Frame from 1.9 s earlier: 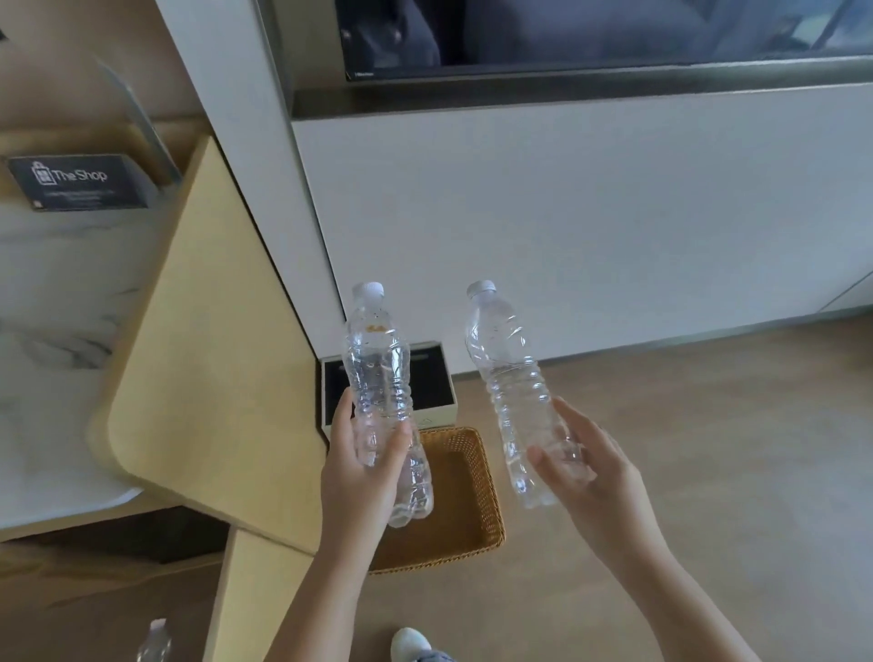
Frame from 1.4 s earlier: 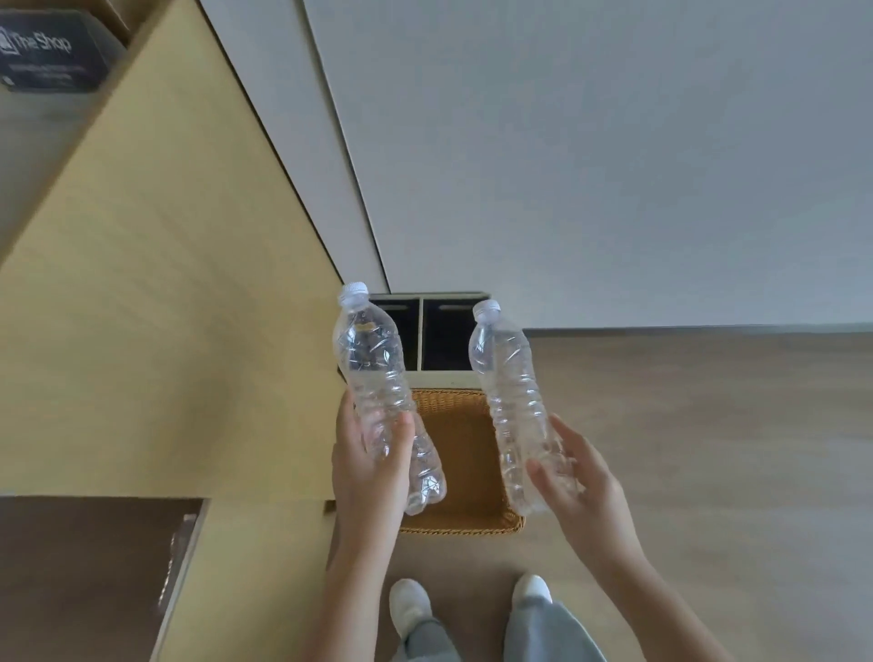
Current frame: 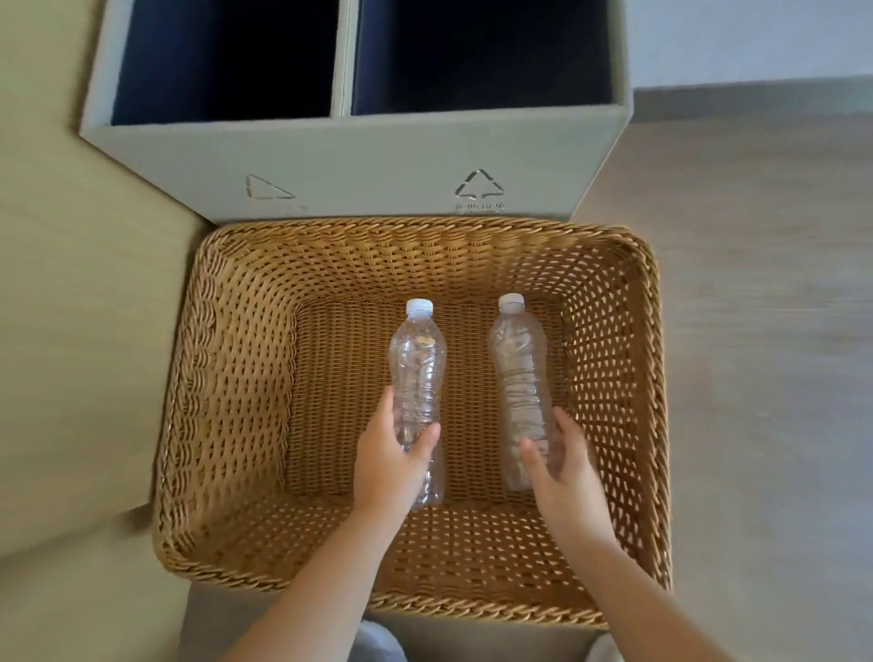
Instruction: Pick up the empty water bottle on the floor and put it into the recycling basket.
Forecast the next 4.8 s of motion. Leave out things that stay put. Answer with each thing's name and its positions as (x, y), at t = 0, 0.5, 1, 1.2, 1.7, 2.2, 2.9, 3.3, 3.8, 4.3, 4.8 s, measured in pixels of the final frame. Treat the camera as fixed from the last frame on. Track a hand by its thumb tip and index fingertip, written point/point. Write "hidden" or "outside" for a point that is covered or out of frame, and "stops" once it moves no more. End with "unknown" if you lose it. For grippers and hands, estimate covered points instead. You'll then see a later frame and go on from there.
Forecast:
left hand: (437, 423)/(398, 377) (448, 416)/(397, 378) (408, 467)/(345, 428) (368, 563)/(303, 480) unknown
right hand: (525, 436)/(554, 400) (505, 450)/(551, 406) (536, 482)/(580, 431) (587, 554)/(605, 462) unknown

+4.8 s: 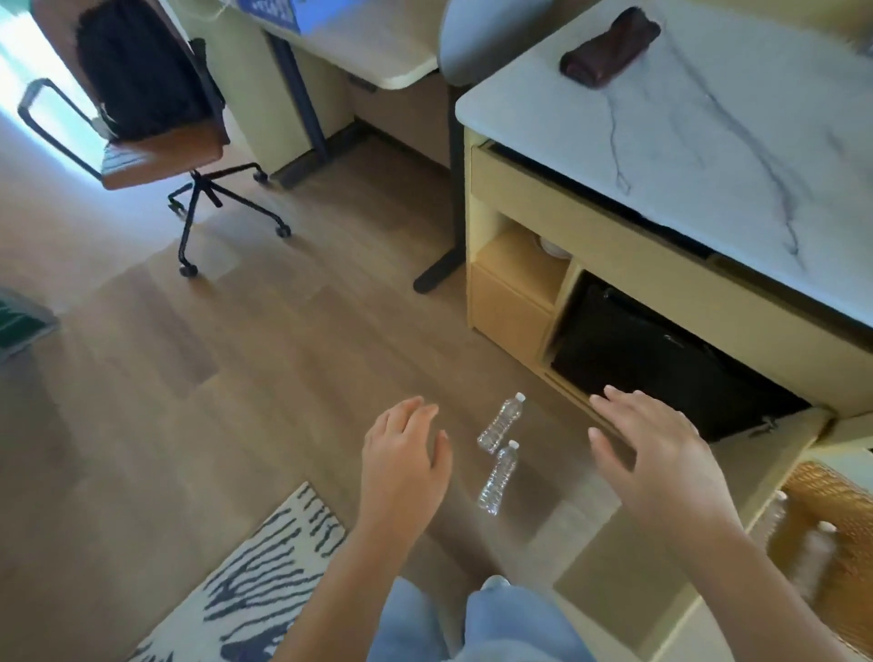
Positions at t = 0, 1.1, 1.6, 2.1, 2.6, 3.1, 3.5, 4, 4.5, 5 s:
clear plastic water bottle: (499, 478) (499, 478) (499, 478) (499, 478) (499, 478) (497, 477) (496, 476) (491, 476) (511, 472) (523, 462)
left hand: (438, 431)/(434, 414) (483, 381)/(490, 373) (475, 428)/(477, 418) (473, 435)/(475, 421) (490, 446)/(491, 427) (496, 441)/(492, 419) (494, 446)/(492, 427) (479, 446)/(477, 430) (491, 442)/(489, 426) (489, 439)/(486, 419)
right hand: (594, 438)/(594, 408) (553, 455)/(567, 446) (520, 493)/(528, 482) (503, 481)/(512, 470) (499, 477)/(512, 466) (489, 487)/(508, 477) (485, 485)/(507, 477) (480, 485)/(500, 477) (500, 479)/(520, 473) (509, 473)/(525, 468)

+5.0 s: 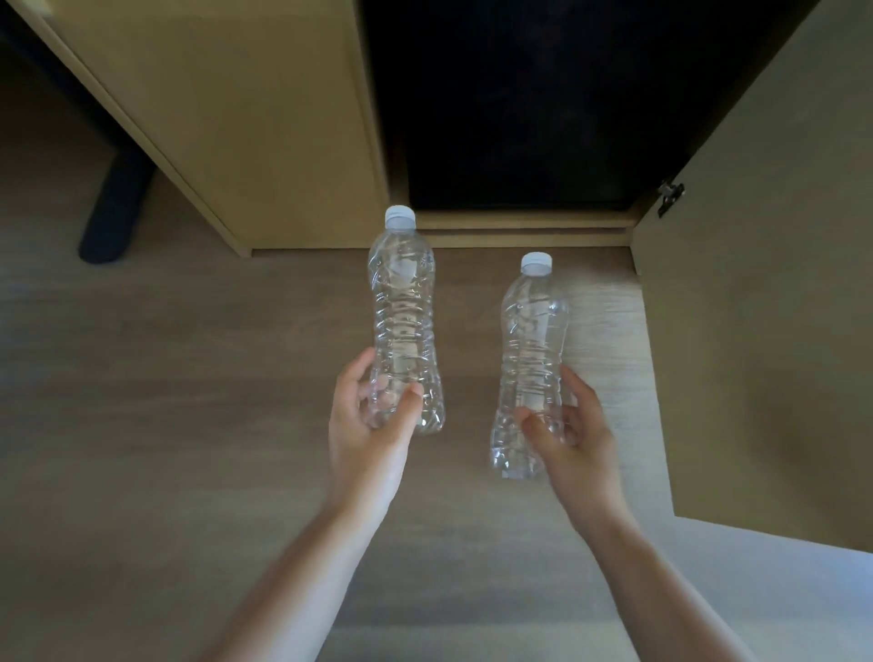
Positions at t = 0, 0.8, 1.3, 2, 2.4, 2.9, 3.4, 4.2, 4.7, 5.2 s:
clear plastic water bottle: (404, 321) hidden hidden hidden hidden hidden hidden hidden hidden outside
clear plastic water bottle: (529, 366) hidden hidden hidden hidden hidden hidden hidden hidden outside

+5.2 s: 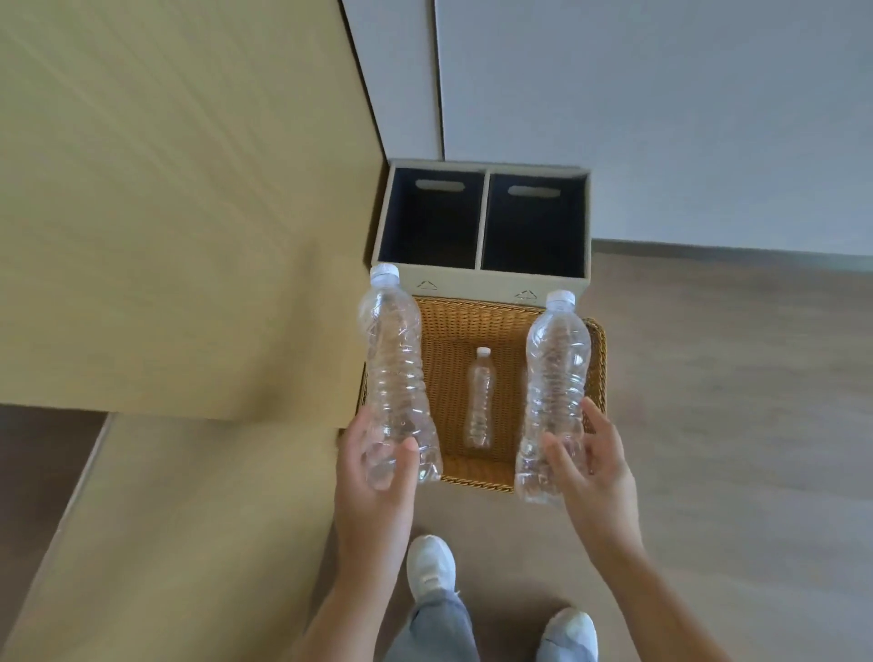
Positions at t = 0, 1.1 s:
clear plastic water bottle: (397, 375) (444, 386)
clear plastic water bottle: (552, 397) (512, 402)
left hand: (414, 434)/(377, 404) (453, 406)/(432, 387)
right hand: (544, 437)/(576, 393) (507, 418)/(527, 398)

